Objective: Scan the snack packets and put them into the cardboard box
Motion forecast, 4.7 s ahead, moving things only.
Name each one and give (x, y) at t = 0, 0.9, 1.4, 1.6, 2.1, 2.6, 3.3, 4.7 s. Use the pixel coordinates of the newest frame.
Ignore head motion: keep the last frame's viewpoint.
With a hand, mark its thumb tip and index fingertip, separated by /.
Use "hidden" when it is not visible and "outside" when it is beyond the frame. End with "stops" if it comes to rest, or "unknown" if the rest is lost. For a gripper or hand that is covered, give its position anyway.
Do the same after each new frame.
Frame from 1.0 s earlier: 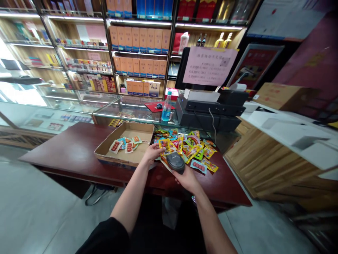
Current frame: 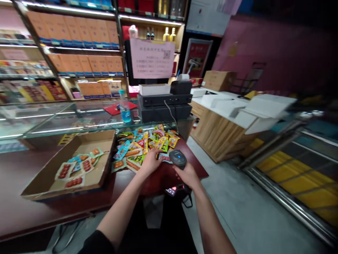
black handheld barcode scanner: (178, 159) (164, 159) (139, 155) (139, 154) (138, 155) (132, 157) (191, 159) (144, 162)
light blue packet of mini sausages: (165, 158) (147, 149) (130, 150) (131, 148) (119, 144) (97, 168) stops
small yellow snack packet: (174, 154) (174, 154) (174, 154) (174, 154) (174, 154) (174, 154) (175, 154) (134, 146)
left hand: (162, 158)/(163, 152) (149, 149)/(148, 150) (130, 152)/(127, 151) (130, 153)/(128, 152) (115, 147)/(115, 145) (94, 150)/(94, 148) (176, 154)/(178, 151) (133, 145)/(129, 145)
right hand: (173, 166)/(174, 167) (161, 166)/(161, 164) (137, 164)/(136, 159) (136, 163)/(135, 158) (134, 163)/(134, 158) (128, 166)/(130, 163) (187, 167)/(187, 167) (141, 171)/(142, 169)

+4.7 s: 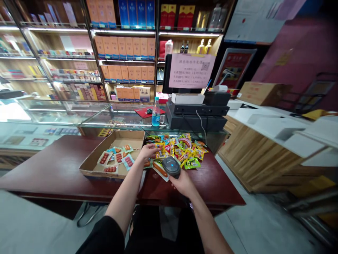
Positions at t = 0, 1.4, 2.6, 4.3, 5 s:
black handheld barcode scanner: (172, 167) (166, 164) (212, 176) hidden (174, 164)
green snack packet with orange back: (192, 164) (192, 164) (191, 165) (129, 142) (121, 165)
left hand: (164, 149)/(159, 148) (138, 145)/(134, 143) (191, 169)/(191, 162) (126, 141)/(124, 141) (152, 146)/(148, 145)
right hand: (168, 175)/(169, 174) (162, 170)/(163, 168) (205, 181)/(207, 183) unknown

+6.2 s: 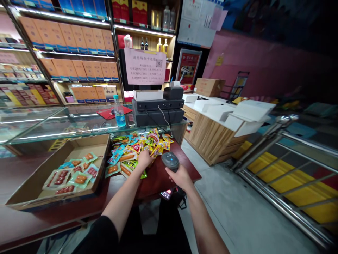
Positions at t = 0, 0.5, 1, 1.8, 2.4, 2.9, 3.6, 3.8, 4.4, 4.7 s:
black handheld barcode scanner: (166, 159) (163, 156) (158, 157) (147, 159) (147, 159) (143, 159) (151, 156) (169, 158) (168, 161) (158, 155)
long yellow snack stick packet: (154, 150) (145, 145) (137, 146) (123, 148) (121, 150) (112, 151) (67, 183) stops
long orange sausage packet: hidden hidden hidden hidden hidden hidden hidden (141, 148) (136, 147) (133, 148)
left hand: (154, 158)/(152, 156) (141, 152)/(140, 147) (132, 155)/(133, 149) (120, 154)/(117, 150) (115, 154)/(116, 150) (103, 153)/(105, 150) (124, 151)/(123, 148) (143, 151)/(139, 149) (140, 150)/(136, 147) (131, 151)/(129, 148)

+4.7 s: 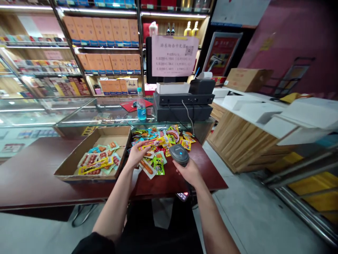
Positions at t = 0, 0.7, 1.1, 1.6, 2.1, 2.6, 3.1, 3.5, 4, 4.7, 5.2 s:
black handheld barcode scanner: (180, 155) (168, 157) (168, 157) (149, 152) (170, 153) (199, 163) (191, 162) (178, 161) (175, 163) (148, 156) (158, 157)
long orange sausage packet: (152, 143) (142, 145) (142, 145) (94, 147) (112, 153) stops
yellow and red snack packet: hidden hidden hidden hidden hidden hidden (167, 146) (155, 147) (156, 150) (84, 146) hidden
left hand: (151, 147)/(149, 143) (136, 144)/(133, 144) (138, 144)/(134, 145) (81, 145)/(78, 147) (134, 142)/(131, 141) (172, 149)/(162, 148) (169, 149)/(166, 147) (157, 150)/(153, 147) (155, 149)/(153, 149) (83, 142)/(83, 139) (122, 146)/(121, 143)
right hand: (174, 162)/(175, 162) (163, 163)/(164, 162) (163, 163)/(164, 161) (145, 160)/(146, 158) (164, 160)/(167, 160) (193, 169)/(194, 170) (186, 169)/(186, 168) (174, 168)/(174, 168) (171, 170)/(172, 170) (143, 165)/(145, 159) (153, 165)/(155, 159)

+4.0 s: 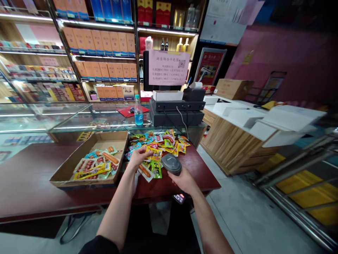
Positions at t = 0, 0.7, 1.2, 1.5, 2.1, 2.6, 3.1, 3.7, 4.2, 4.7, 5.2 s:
black handheld barcode scanner: (172, 164) (146, 159) (156, 159) (175, 161) (175, 164) (170, 165) (169, 165) (170, 166) (168, 167) (169, 166) (164, 161)
yellow and red snack packet: (154, 153) (83, 150) hidden hidden hidden hidden hidden hidden hidden hidden hidden
green snack packet with orange back: (157, 170) (157, 170) (157, 170) (157, 170) (157, 166) (153, 156) (148, 157) (155, 161) (155, 156) (139, 148) hidden
left hand: (153, 152)/(150, 152) (84, 146)/(83, 143) (122, 149)/(120, 146) (153, 156)/(150, 156) (160, 171)/(155, 164) (155, 156)/(155, 157) (148, 149)/(151, 154) (156, 157)/(156, 154) (155, 155)/(152, 154) (137, 147)/(135, 147) (108, 145)/(107, 145)
right hand: (168, 172)/(169, 172) (142, 168)/(143, 162) (152, 167)/(153, 162) (170, 169)/(172, 168) (171, 170)/(171, 168) (167, 171)/(166, 167) (166, 171)/(165, 167) (166, 172)/(165, 169) (166, 174)/(165, 170) (165, 172)/(166, 171) (160, 169)/(163, 169)

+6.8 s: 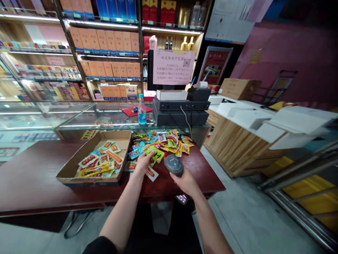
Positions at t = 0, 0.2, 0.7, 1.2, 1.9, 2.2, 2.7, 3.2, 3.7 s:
black handheld barcode scanner: (174, 166) (174, 166) (173, 167) (173, 168) (164, 163) (170, 164) (176, 167) stops
lime green snack packet: (155, 155) (154, 156) (156, 155) (158, 155) (123, 147) (107, 144) stops
long yellow and red snack packet: hidden hidden hidden hidden hidden hidden (147, 150) (153, 145) (155, 163)
left hand: (156, 150)/(153, 153) (158, 153)/(156, 154) (159, 155)/(155, 152) (158, 155)/(156, 153) (106, 136)/(101, 134) (133, 143)/(128, 140) (147, 159)/(149, 155) (153, 148)/(154, 148) (161, 160)/(159, 162)
right hand: (171, 172)/(170, 167) (171, 172)/(170, 167) (170, 174)/(169, 169) (170, 174)/(169, 169) (160, 171)/(162, 170) (166, 172)/(167, 169) (173, 174)/(173, 170) stops

